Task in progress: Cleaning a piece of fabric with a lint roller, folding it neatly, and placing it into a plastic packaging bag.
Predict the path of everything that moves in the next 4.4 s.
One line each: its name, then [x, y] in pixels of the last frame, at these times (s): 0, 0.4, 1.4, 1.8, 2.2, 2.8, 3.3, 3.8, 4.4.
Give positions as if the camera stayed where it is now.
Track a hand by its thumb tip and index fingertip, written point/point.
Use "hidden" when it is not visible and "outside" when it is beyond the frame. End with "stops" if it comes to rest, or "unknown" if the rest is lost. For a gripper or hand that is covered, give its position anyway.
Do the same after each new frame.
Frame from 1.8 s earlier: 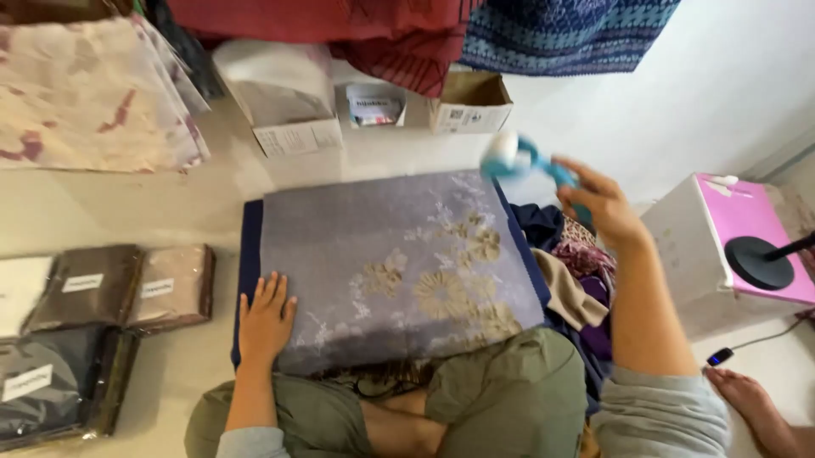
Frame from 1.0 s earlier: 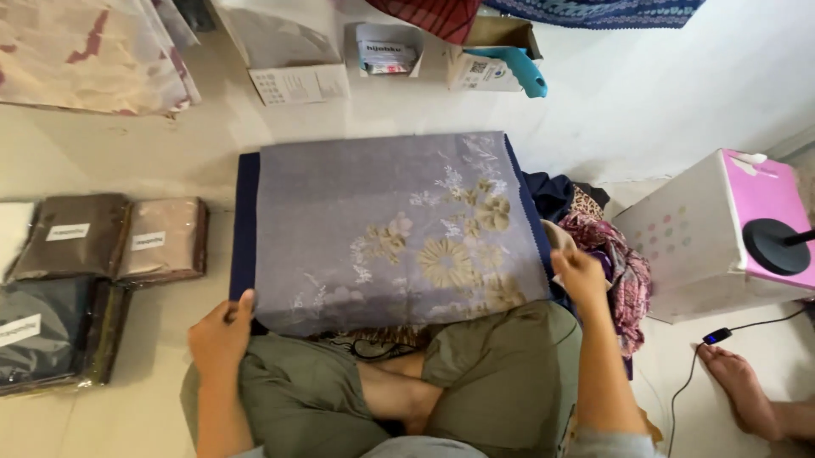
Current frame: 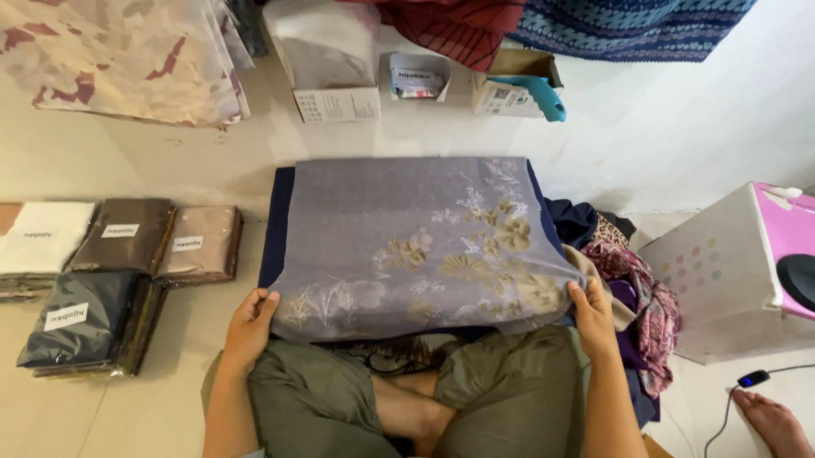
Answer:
teal lint roller: [535, 89] [535, 89] [535, 89] [535, 89] [535, 89] [533, 88] [438, 199] [344, 204] [418, 213]
grey floral fabric: [418, 248] [419, 211] [408, 218] [410, 219] stops
left hand: [267, 296]/[274, 306] [267, 184]/[265, 190] [291, 229]/[287, 219] [294, 248]/[286, 239] [355, 244]/[342, 221] [354, 246]/[335, 216] [331, 235]/[322, 212] [318, 223]/[308, 207] [328, 232]/[312, 212]
right hand: [573, 273]/[568, 280] [566, 178]/[569, 180] [540, 230]/[540, 218] [538, 244]/[536, 241] [439, 231]/[439, 206] [539, 88]/[554, 82] [462, 243]/[457, 221] [352, 224]/[351, 203] [424, 235]/[423, 214]

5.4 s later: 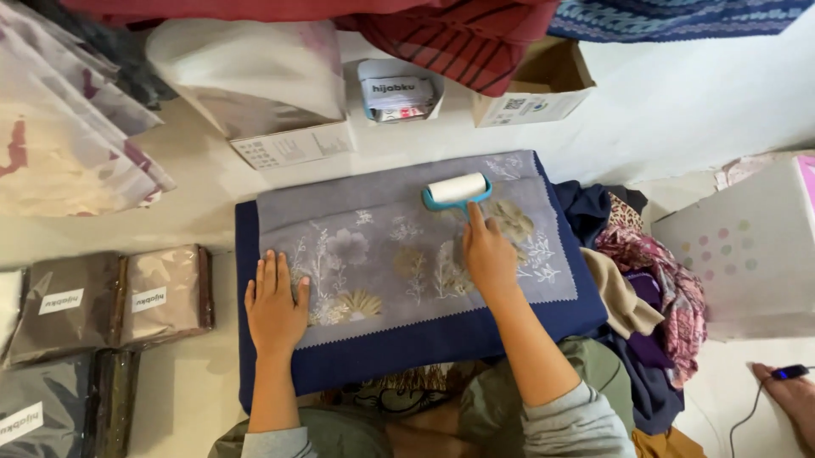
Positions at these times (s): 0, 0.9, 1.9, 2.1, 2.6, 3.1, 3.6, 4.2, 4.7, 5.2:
teal lint roller: [461, 198] [517, 190] [618, 80] [569, 82] [553, 101] stops
grey floral fabric: [410, 248] [410, 248] [410, 248] [410, 248] [407, 242] [402, 225] [404, 238] [405, 266] [413, 271] [407, 260]
left hand: [307, 282]/[283, 257] [303, 283]/[279, 256] [296, 278]/[273, 253] [271, 286]/[269, 271] [274, 328]/[279, 323] [272, 270]/[271, 275] [248, 310]/[245, 301] [287, 296]/[280, 290] [245, 346]/[238, 338] [286, 282]/[272, 281]
right hand: [467, 226]/[471, 205] [522, 218]/[529, 195] [640, 135]/[626, 107] [621, 112]/[600, 81] [544, 301]/[531, 276] [541, 279]/[540, 263] [574, 257]/[572, 254] [550, 254]/[535, 239] [591, 289]/[589, 289] [551, 249]/[543, 236]

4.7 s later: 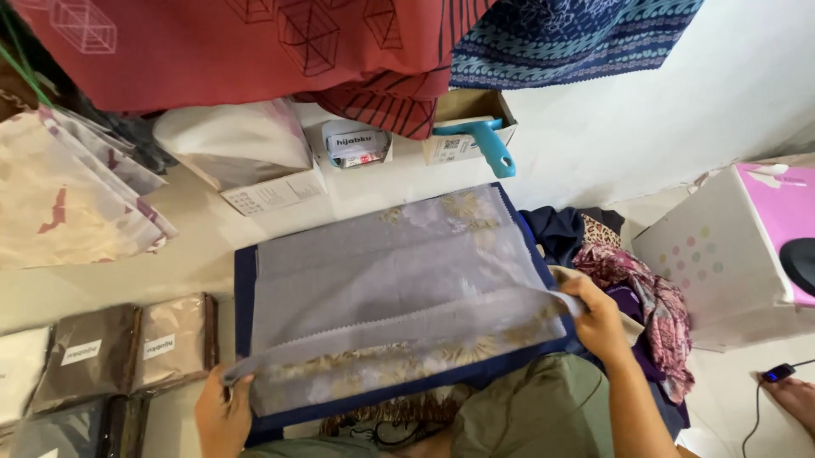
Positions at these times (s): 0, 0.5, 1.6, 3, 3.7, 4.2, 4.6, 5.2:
grey floral fabric: [397, 295] [395, 288] [391, 299] [403, 284] [388, 331] outside outside [389, 318]
left hand: [247, 375]/[241, 370] [284, 314]/[272, 314] [254, 265]/[246, 266] [260, 266]/[258, 270] [210, 338]/[219, 337] outside unknown
right hand: [561, 297]/[558, 297] [529, 266]/[519, 255] [502, 204]/[502, 202] [499, 198]/[507, 192] [563, 255]/[568, 255] outside unknown

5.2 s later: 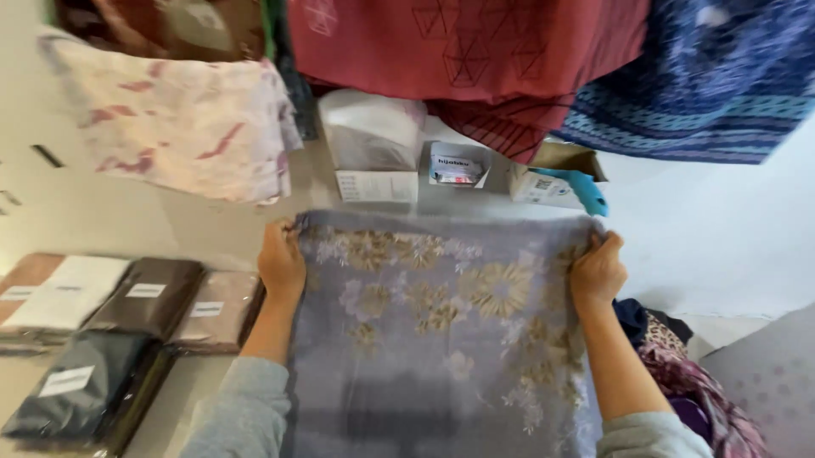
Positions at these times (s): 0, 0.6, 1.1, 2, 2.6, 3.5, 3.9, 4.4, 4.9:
teal lint roller: [576, 183] [576, 183] [576, 183] [576, 183] [448, 327] [402, 407] [353, 267] [421, 381] [406, 259]
left hand: [289, 227]/[287, 223] [363, 254]/[353, 237] [313, 268]/[296, 252] [291, 316]/[289, 303] [258, 322]/[263, 313] [293, 326]/[296, 311] [324, 337]/[322, 317] [325, 341]/[318, 319] [322, 342]/[314, 319]
right hand: [597, 235]/[607, 235] [482, 269]/[488, 262] [553, 273]/[574, 261] [615, 189]/[628, 183] [482, 378]/[484, 352] [429, 450]/[420, 415] [361, 291]/[360, 271] [431, 443]/[427, 403] [412, 287]/[412, 263]

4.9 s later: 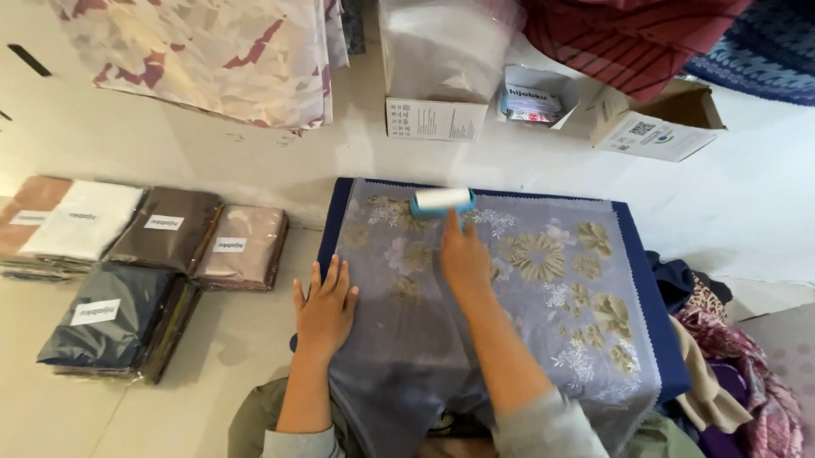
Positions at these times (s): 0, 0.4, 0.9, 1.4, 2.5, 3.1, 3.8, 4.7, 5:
teal lint roller: [444, 206] [483, 304] [508, 230] [543, 337] [601, 386] [594, 206] [571, 338] [678, 374] [723, 231]
left hand: [354, 289]/[345, 265] [355, 290]/[344, 265] [356, 289]/[345, 265] [352, 291]/[341, 265] [348, 286]/[336, 264] [345, 286]/[335, 261] [356, 290]/[359, 267] [340, 294]/[354, 277] [320, 294]/[340, 278]
right hand: [450, 237]/[452, 211] [492, 362]/[493, 322] [507, 264]/[515, 237] [550, 396]/[555, 355] [608, 455]/[622, 406] [596, 233]/[602, 210] [613, 385]/[600, 343] [736, 389]/[685, 366] [756, 281]/[741, 235]

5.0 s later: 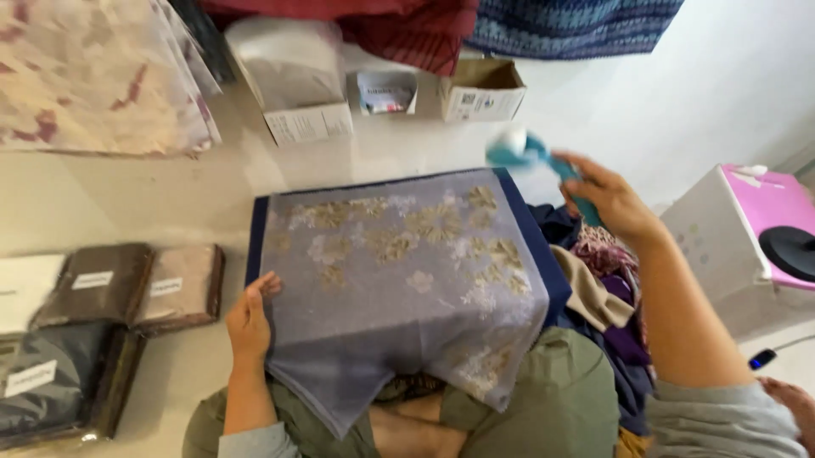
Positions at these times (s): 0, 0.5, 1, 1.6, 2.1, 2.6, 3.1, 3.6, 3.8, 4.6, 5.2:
teal lint roller: [535, 155] [498, 93] [495, 91] [495, 91] [495, 91] [495, 91] [495, 91] [495, 91] [495, 91] [363, 276] [288, 272]
grey floral fabric: [397, 286] [397, 286] [397, 286] [398, 280] [401, 272] [397, 255] stops
left hand: [252, 290]/[272, 277] [226, 304]/[249, 294] [248, 330]/[249, 362] [266, 355]/[250, 359] [229, 316]/[235, 319] [265, 247]/[258, 238] [261, 280]/[229, 268] [264, 299]/[248, 291] [267, 295]/[247, 283] [227, 283]/[219, 275] [222, 284]/[219, 277]
right hand: [568, 185]/[553, 156] [519, 109]/[527, 88] [556, 286]/[553, 299] [517, 325]/[520, 323] [559, 274]/[554, 269] [512, 210]/[515, 210] [523, 240]/[536, 225] [527, 254]/[531, 236] [524, 214]/[531, 197] [396, 295]/[385, 273] [307, 292]/[295, 272]

